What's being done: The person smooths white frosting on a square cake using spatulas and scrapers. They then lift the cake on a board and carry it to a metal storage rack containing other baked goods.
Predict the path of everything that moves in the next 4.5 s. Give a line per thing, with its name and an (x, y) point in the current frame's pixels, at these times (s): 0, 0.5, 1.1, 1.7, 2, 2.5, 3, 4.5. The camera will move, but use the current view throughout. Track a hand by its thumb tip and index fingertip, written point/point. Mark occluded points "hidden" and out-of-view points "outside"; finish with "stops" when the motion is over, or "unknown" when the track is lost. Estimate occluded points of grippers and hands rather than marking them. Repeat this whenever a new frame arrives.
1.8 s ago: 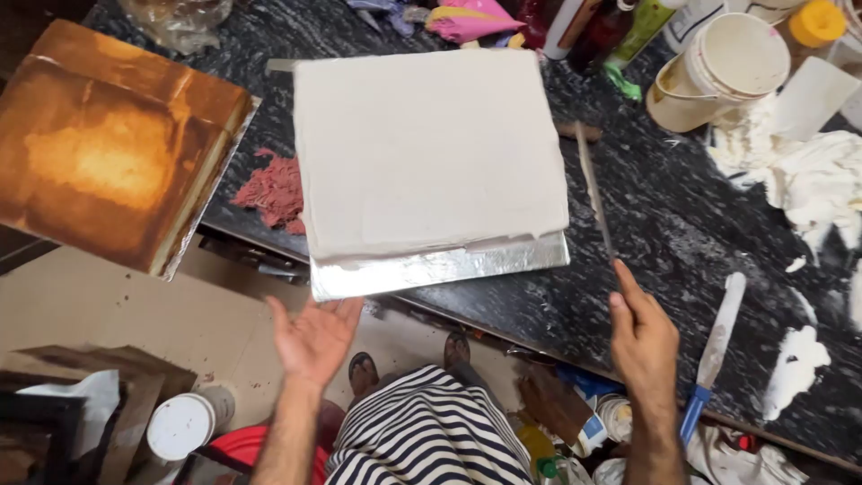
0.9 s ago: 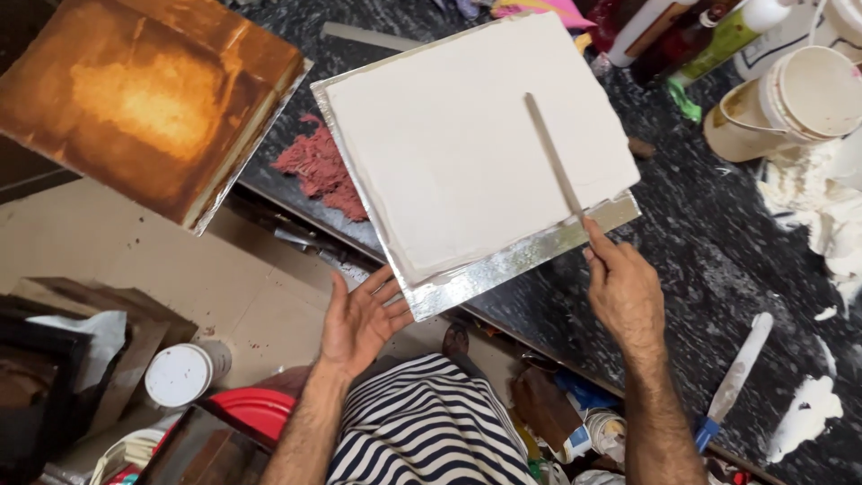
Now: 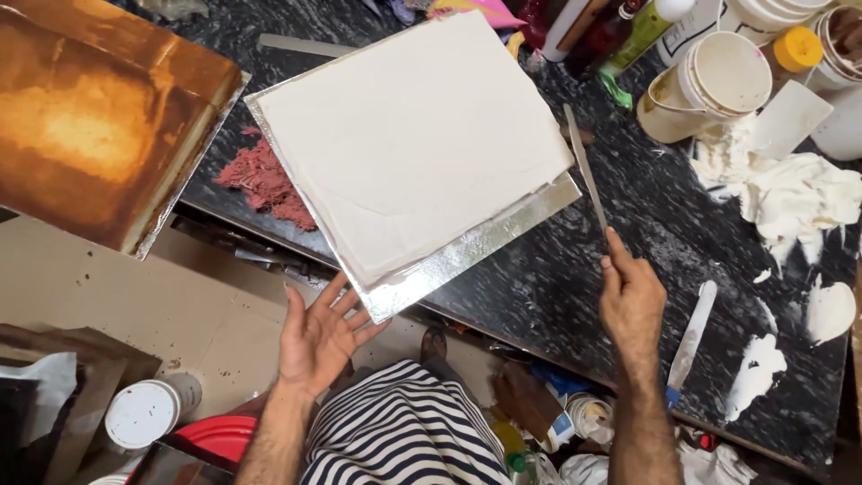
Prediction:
white frosted cake on foil board: (412, 155) (412, 155) (411, 157) (415, 149) (406, 161) (403, 166) (406, 164) (415, 173)
long black-handled spatula: (591, 189) (513, 203) (410, 278) (586, 323) (594, 252) (546, 232) (438, 274) (561, 176)
left hand: (286, 287)/(356, 268) (289, 289)/(358, 269) (334, 304)/(379, 279) (237, 278)/(317, 258) (269, 275)/(346, 271) (298, 287)/(361, 279) (302, 291)/(365, 279) (260, 278)/(331, 260)
right hand: (606, 260)/(612, 232) (546, 275)/(541, 244) (478, 348)/(465, 314) (563, 394)/(579, 357) (595, 330)/(604, 300) (567, 304)/(566, 273) (483, 347)/(474, 308) (578, 244)/(581, 217)

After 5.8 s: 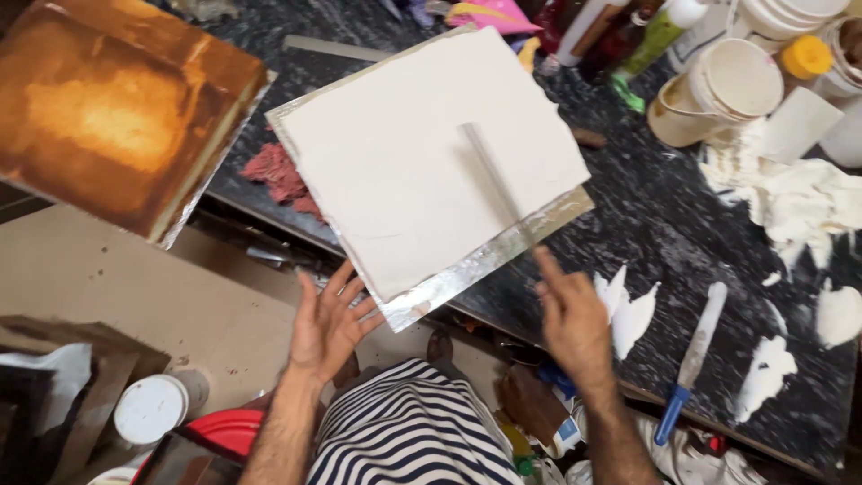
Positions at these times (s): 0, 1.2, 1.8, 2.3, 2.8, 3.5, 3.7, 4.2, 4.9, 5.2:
white frosted cake on foil board: (431, 168) (436, 168) (449, 160) (443, 160) (443, 160) (443, 160) (443, 163) (434, 161) (392, 167) (382, 170)
long black-handled spatula: (513, 207) (436, 274) (590, 248) (594, 238) (539, 249) (606, 284) (623, 294) (615, 378) (425, 179) (398, 188)
left hand: (299, 274)/(361, 256) (331, 288)/(378, 268) (273, 283)/(345, 268) (311, 277)/(380, 270) (317, 280)/(382, 271) (325, 280)/(385, 272) (339, 282)/(391, 275) (348, 256)/(388, 256) (274, 209)/(310, 188) (270, 214)/(309, 191)
right hand: (542, 287)/(541, 248) (483, 339)/(473, 302) (593, 323)/(604, 292) (601, 307)/(606, 278) (559, 322)/(560, 291) (520, 398)/(506, 355) (613, 362)/(626, 332) (607, 352)/(613, 327) (484, 271)/(466, 235) (476, 255)/(447, 229)

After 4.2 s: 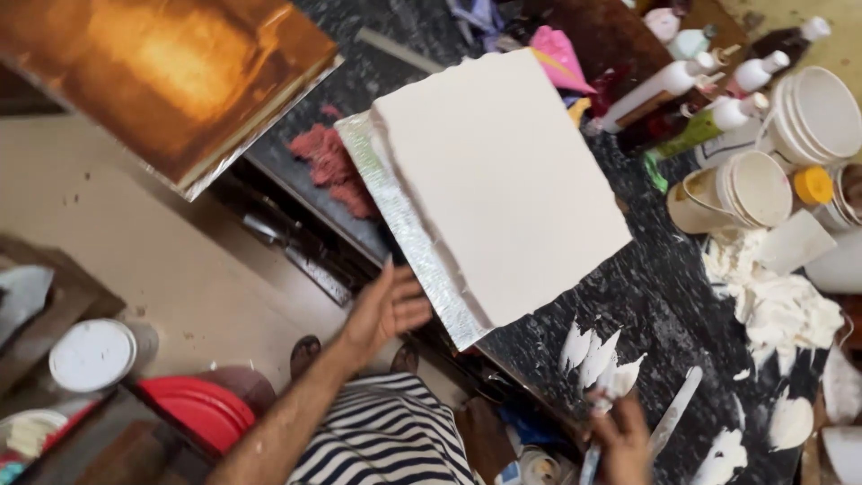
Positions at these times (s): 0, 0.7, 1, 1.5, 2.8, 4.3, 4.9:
white frosted cake on foil board: (490, 193) (457, 188) (448, 190) (465, 188) (469, 192) (484, 201) (468, 186)
long black-handled spatula: (597, 438) (484, 208) (452, 209) (484, 295) (641, 307) (627, 352) (653, 354)
left hand: (387, 261)/(417, 269) (332, 197)/(360, 184) (327, 201)/(358, 186) (325, 193)/(358, 185) (313, 199)/(351, 193) (376, 275)/(428, 286) (304, 236)/(357, 228)
right hand: (594, 411)/(604, 388) (519, 310)/(514, 273) (513, 293)/(494, 261) (546, 390)/(526, 349) (612, 388)/(639, 346) (598, 417)/(606, 402) (633, 402)/(646, 368)

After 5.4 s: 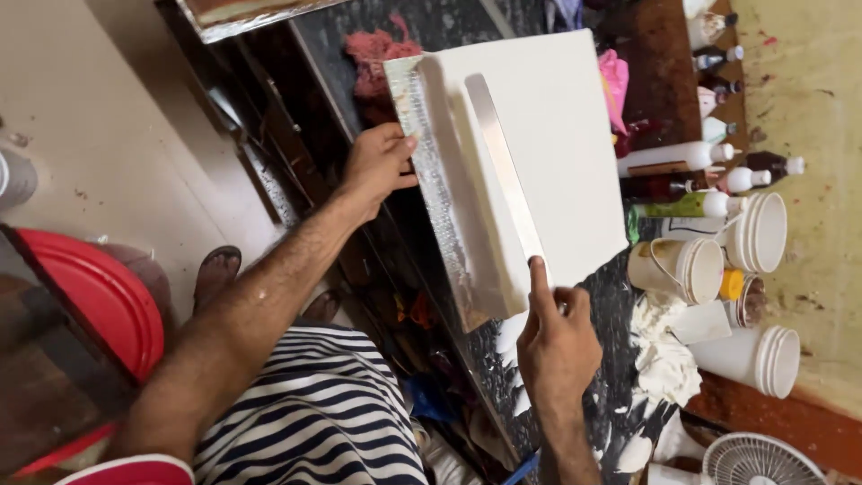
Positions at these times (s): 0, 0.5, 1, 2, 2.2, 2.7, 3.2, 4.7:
white frosted cake on foil board: (519, 175) (517, 173) (516, 183) (538, 185) (532, 173) (525, 171) (530, 181) (544, 176)
long black-handled spatula: (515, 202) (504, 236) (484, 329) (511, 387) (612, 342) (497, 227) (474, 326) outside
blue-handled spatula: (524, 469) (524, 469) (524, 469) (524, 469) (524, 469) (524, 469) (524, 469) (563, 436)
left hand: (411, 138)/(419, 141) (414, 137)/(420, 135) (420, 137)/(426, 132) (378, 152)/(409, 158) (366, 105)/(406, 116) (351, 69)/(388, 83) (384, 80)/(402, 92) outside
right hand: (536, 301)/(538, 265) (545, 313)/(534, 279) (493, 382)/(504, 357) (502, 399)/(522, 380) (570, 399)/(596, 372) (544, 301)/(531, 270) (510, 398)/(502, 360) (512, 470)/(540, 457)

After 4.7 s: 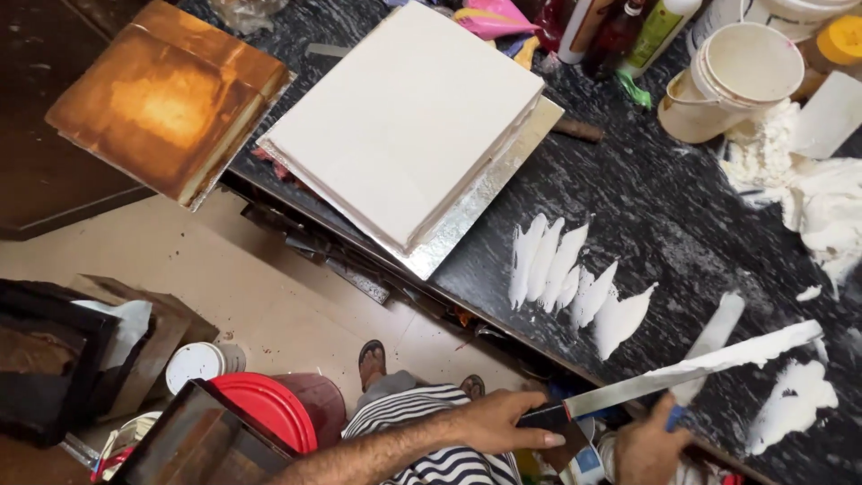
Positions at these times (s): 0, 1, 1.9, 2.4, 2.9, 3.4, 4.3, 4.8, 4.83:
long black-handled spatula: (680, 373) (591, 370) (609, 366) (576, 304) (575, 315) (503, 334) (619, 363) (555, 298) (552, 297)
blue-handled spatula: (700, 357) (601, 344) (589, 260) (762, 420) (555, 339) (712, 377) (515, 305) (669, 349) (669, 349)
left hand: (554, 442)/(541, 430) (489, 419)/(493, 387) (506, 428)/(510, 416) (527, 352)/(518, 356) (521, 346)/(510, 353) (441, 367)/(437, 375) (502, 416)/(516, 394) (476, 381)/(476, 368) (477, 378)/(477, 364)
right hand: (644, 422)/(677, 395) (587, 417)/(595, 397) (582, 319)/(605, 307) (688, 443)/(723, 426) (565, 413)/(571, 385) (690, 436)/(706, 420) (520, 371)/(529, 348) (588, 348)/(603, 339) (567, 345)/(575, 333)

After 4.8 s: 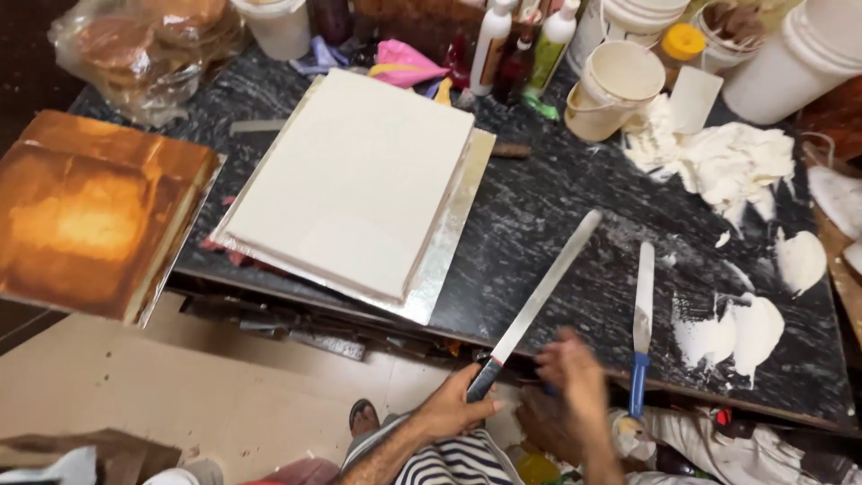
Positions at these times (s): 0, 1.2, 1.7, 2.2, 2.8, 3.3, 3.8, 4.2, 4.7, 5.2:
long black-handled spatula: (535, 307) (499, 236) (499, 236) (499, 236) hidden hidden hidden hidden hidden hidden
small black scraper: hidden hidden hidden hidden hidden (356, 280) (376, 264) (389, 252) (305, 415) (316, 449)
right hand: (564, 347)/(565, 334) (544, 196)/(543, 183) (586, 233)/(583, 221) (598, 242)/(597, 229) (390, 446)/(376, 434) (412, 306)/(407, 294) (389, 265)/(391, 236) (403, 247)/(418, 239) (324, 392)/(329, 392) (387, 287)/(387, 273)

